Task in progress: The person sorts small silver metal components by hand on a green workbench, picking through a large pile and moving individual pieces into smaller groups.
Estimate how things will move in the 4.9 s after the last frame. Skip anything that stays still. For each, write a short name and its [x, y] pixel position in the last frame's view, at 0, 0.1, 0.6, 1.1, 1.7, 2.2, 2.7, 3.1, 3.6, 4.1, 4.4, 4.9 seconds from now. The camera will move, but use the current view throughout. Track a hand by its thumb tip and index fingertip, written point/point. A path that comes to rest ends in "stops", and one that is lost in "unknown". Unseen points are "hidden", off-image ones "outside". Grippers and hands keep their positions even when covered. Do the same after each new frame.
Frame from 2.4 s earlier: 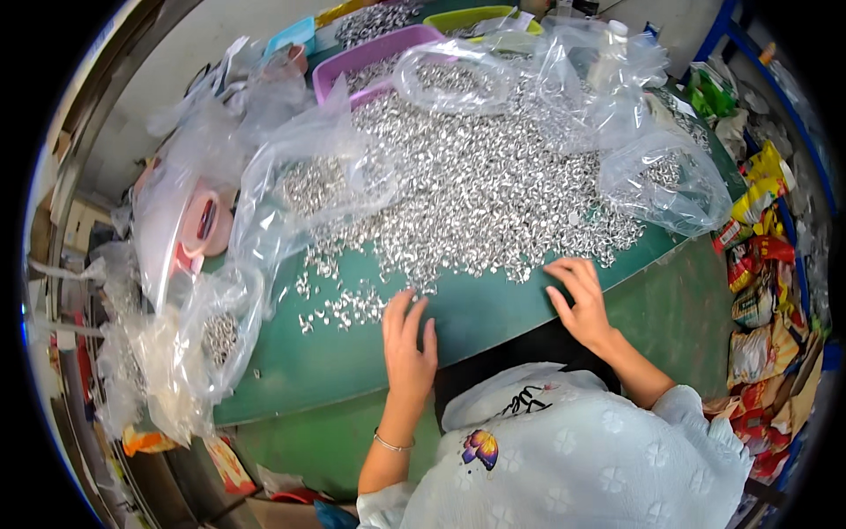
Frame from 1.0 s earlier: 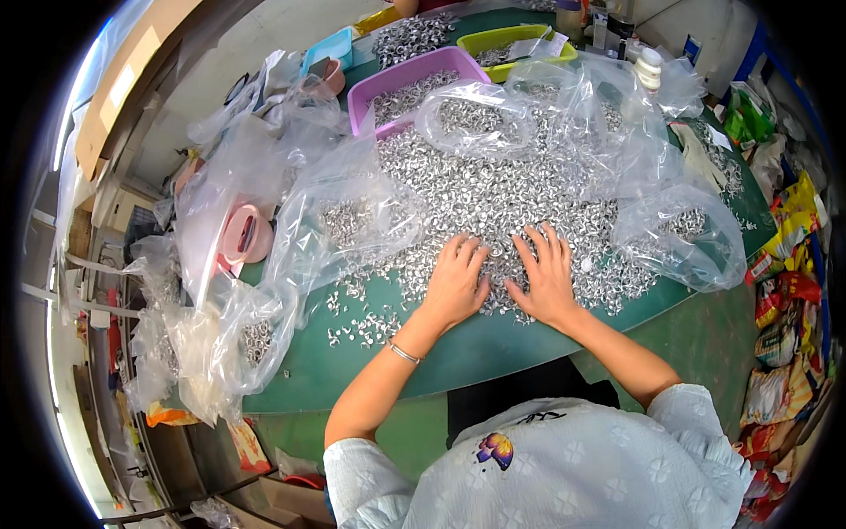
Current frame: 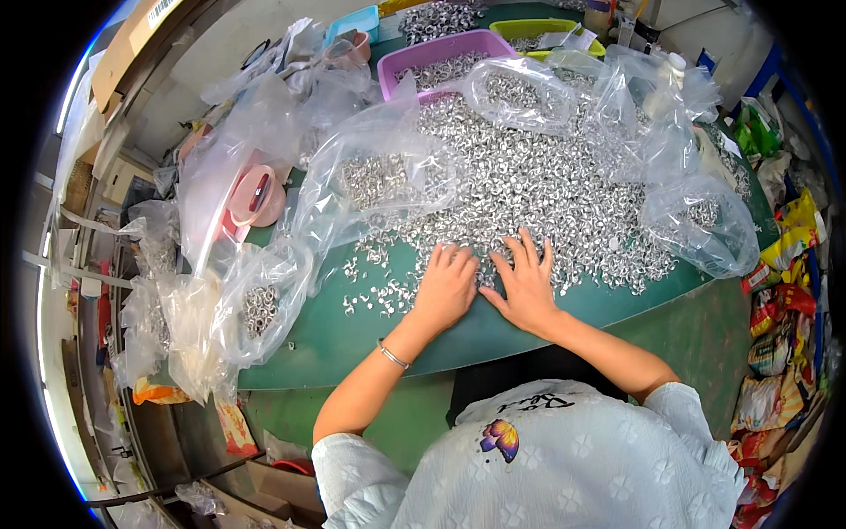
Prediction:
bunch of silver metal rings: hidden hidden hidden hidden hidden hidden hidden hidden [391, 288] [405, 307] [426, 308] [440, 314]
left hand: [471, 278]/[475, 259] [458, 278]/[461, 261] [413, 293]/[401, 263] [432, 317]/[413, 290] [398, 311]/[385, 287] [386, 313]/[378, 291] [396, 318]/[392, 308] [391, 294]/[381, 282] [393, 288]/[387, 281] [400, 307]/[405, 295] [425, 313]/[427, 295] [439, 317]/[445, 301]
right hand: [484, 289]/[495, 250] [471, 300]/[480, 260] [460, 304]/[455, 273] [451, 325]/[429, 290] [424, 306]/[406, 279] [455, 261]/[451, 252] [483, 254]/[474, 240] [469, 264]/[469, 257] [485, 262]/[477, 258] [499, 237]/[491, 241] [459, 222]/[455, 210] [454, 213]/[454, 208]

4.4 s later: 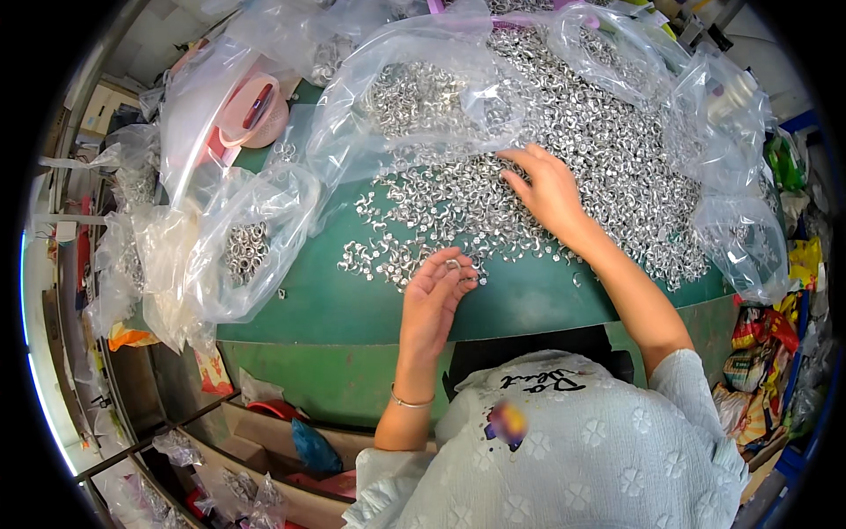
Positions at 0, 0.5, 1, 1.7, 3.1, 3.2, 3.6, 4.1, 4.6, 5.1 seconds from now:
bunch of silver metal rings: [453, 264] [470, 273] [498, 278] [501, 287] [539, 298] [535, 297] [545, 294] [544, 292] [538, 318] [537, 322]
left hand: [454, 270]/[456, 249] [470, 278]/[477, 259] [484, 271]/[500, 256] [503, 287]/[509, 263] [545, 301]/[552, 275] [541, 301]/[546, 276] [547, 279]/[556, 262] [540, 272]/[552, 261] [545, 300]/[559, 290] [543, 305]/[556, 286]
right hand: [506, 170]/[503, 155] [499, 158]/[500, 153] [519, 266]/[518, 259] [513, 203]/[514, 203] [562, 205]/[568, 201] [567, 207]/[573, 206] [580, 224]/[581, 226] [573, 250]/[573, 249] [549, 251]/[548, 241] [622, 202]/[610, 197]

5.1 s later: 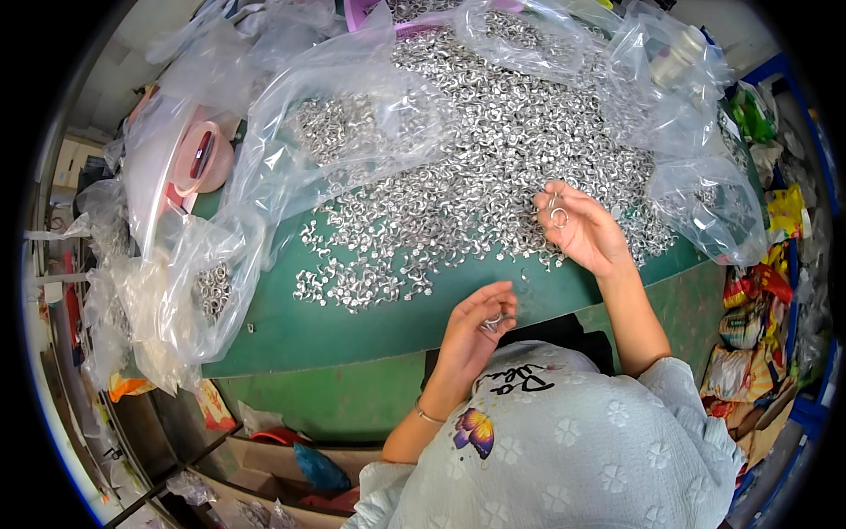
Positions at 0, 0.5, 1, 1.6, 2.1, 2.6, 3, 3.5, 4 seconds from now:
bunch of silver metal rings: [492, 323] [483, 328] [488, 319] [502, 328] [506, 325] [511, 324] [515, 323] [524, 314] [522, 329]
left hand: [495, 305]/[507, 284] [488, 299]/[502, 284] [483, 278]/[504, 268] [516, 297]/[522, 274] [515, 303]/[521, 273] [521, 308]/[528, 272] [524, 308]/[530, 273] [528, 272]/[547, 266] [536, 309]/[543, 279]
right hand: [561, 187]/[548, 185] [493, 196]/[488, 188] [520, 221]/[514, 227] [576, 171]/[578, 161] [561, 156]/[561, 150] [570, 189]/[574, 186] [603, 191]/[603, 191] [560, 274]/[555, 271] [599, 245]/[608, 233]

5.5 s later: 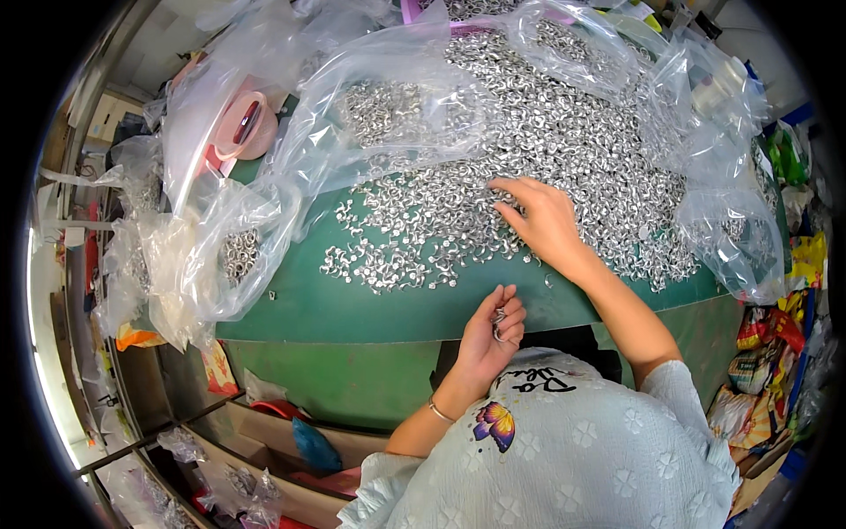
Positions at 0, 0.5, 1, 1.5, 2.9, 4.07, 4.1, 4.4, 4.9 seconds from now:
bunch of silver metal rings: [500, 324] [487, 319] [490, 318] [493, 320] [485, 319] [469, 309] [470, 309] [474, 308] [463, 290]
small silver ring pieces: hidden hidden hidden [523, 238] [543, 218] [633, 59] [636, 59] hidden hidden
left hand: [499, 287]/[509, 290] [487, 284]/[496, 289] [489, 283]/[501, 284] [494, 283]/[507, 278] [485, 288]/[495, 279] [470, 278]/[476, 274] [470, 277]/[476, 273] [471, 279]/[476, 279] [442, 271]/[459, 249]
right hand: [496, 205]/[495, 184] [510, 157]/[512, 152] [483, 216]/[485, 204] [522, 213]/[498, 213] [558, 199]/[525, 182] [640, 48]/[636, 46] [641, 49]/[638, 48] [647, 31]/[641, 28] [646, 116]/[616, 76]

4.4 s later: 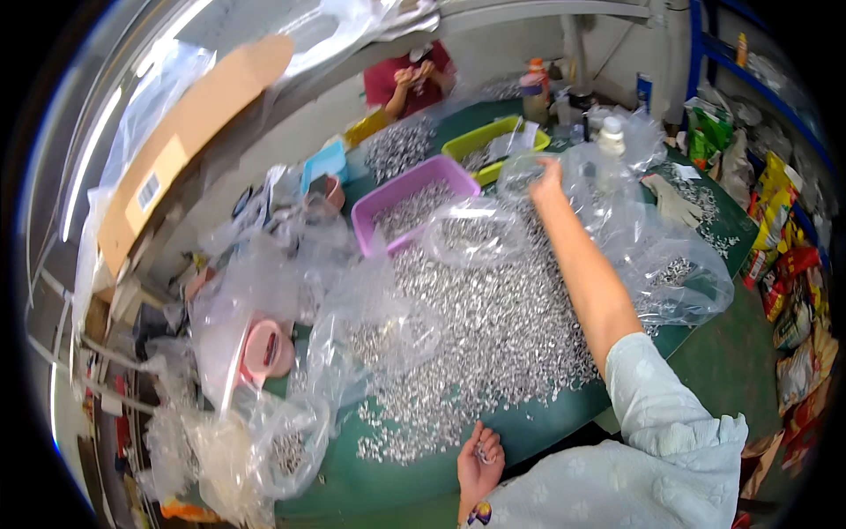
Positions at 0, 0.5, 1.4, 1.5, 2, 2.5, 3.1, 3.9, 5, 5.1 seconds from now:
clear plastic bag of metal parts: [370, 339] [370, 339] [370, 339] [370, 339] [370, 339] [310, 323] [334, 334] [330, 340] stops
bunch of silver metal rings: [484, 454] [470, 443] hidden hidden hidden hidden hidden hidden hidden hidden
pile of small silver metal components: [489, 331] [489, 331] [489, 331] [493, 343] [498, 339] [474, 343] stops
left hand: [475, 433]/[478, 432] [448, 435]/[458, 415] [401, 422]/[390, 403] [409, 401]/[395, 380] [418, 396]/[408, 378] [323, 325]/[335, 308] [395, 289]/[387, 281] [406, 305]/[392, 290] [414, 346]/[401, 320] [411, 355]/[401, 329]
right hand: [536, 155]/[532, 154] [530, 272]/[508, 244] [463, 416]/[445, 381] [446, 388]/[435, 355] [460, 337]/[452, 294] [409, 286]/[411, 258] [407, 277]/[419, 263] [400, 284]/[417, 267] [407, 330]/[409, 312] [408, 338]/[409, 320]

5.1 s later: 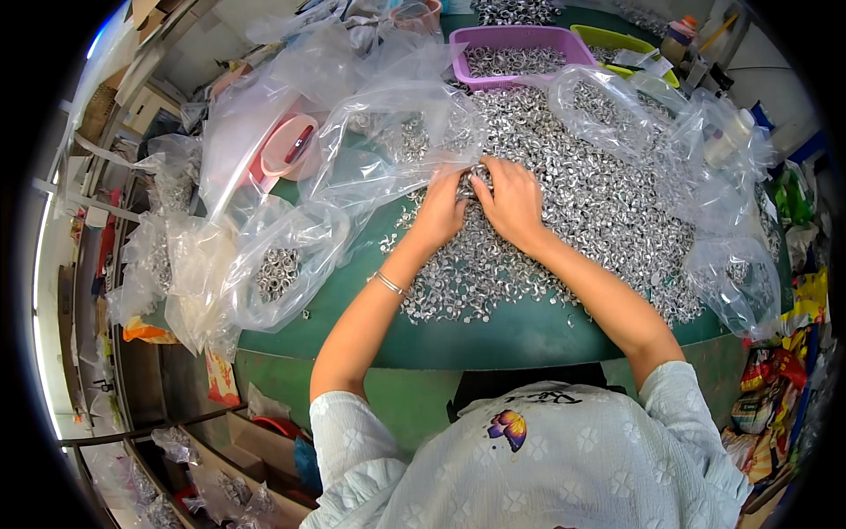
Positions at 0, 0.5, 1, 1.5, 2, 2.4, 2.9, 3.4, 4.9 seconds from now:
pile of small silver metal components: [555, 212] [558, 213] [560, 209] [557, 210] [557, 209] [555, 209] [550, 212] [553, 220] [537, 221]
left hand: [464, 200]/[468, 166] [439, 224]/[453, 198] [466, 235]/[469, 203] [433, 251]/[437, 227] [446, 260]/[453, 240] [451, 250]/[446, 224] [447, 294]/[447, 266] [432, 246]/[428, 223] [443, 328]/[438, 298]
right hand: [475, 179]/[484, 160] [476, 233]/[479, 201] [483, 228]/[491, 200] [482, 264]/[484, 231] [494, 281]/[487, 250] [491, 257]/[488, 228] [506, 290]/[501, 261] [473, 279]/[468, 233] [505, 305]/[496, 279]

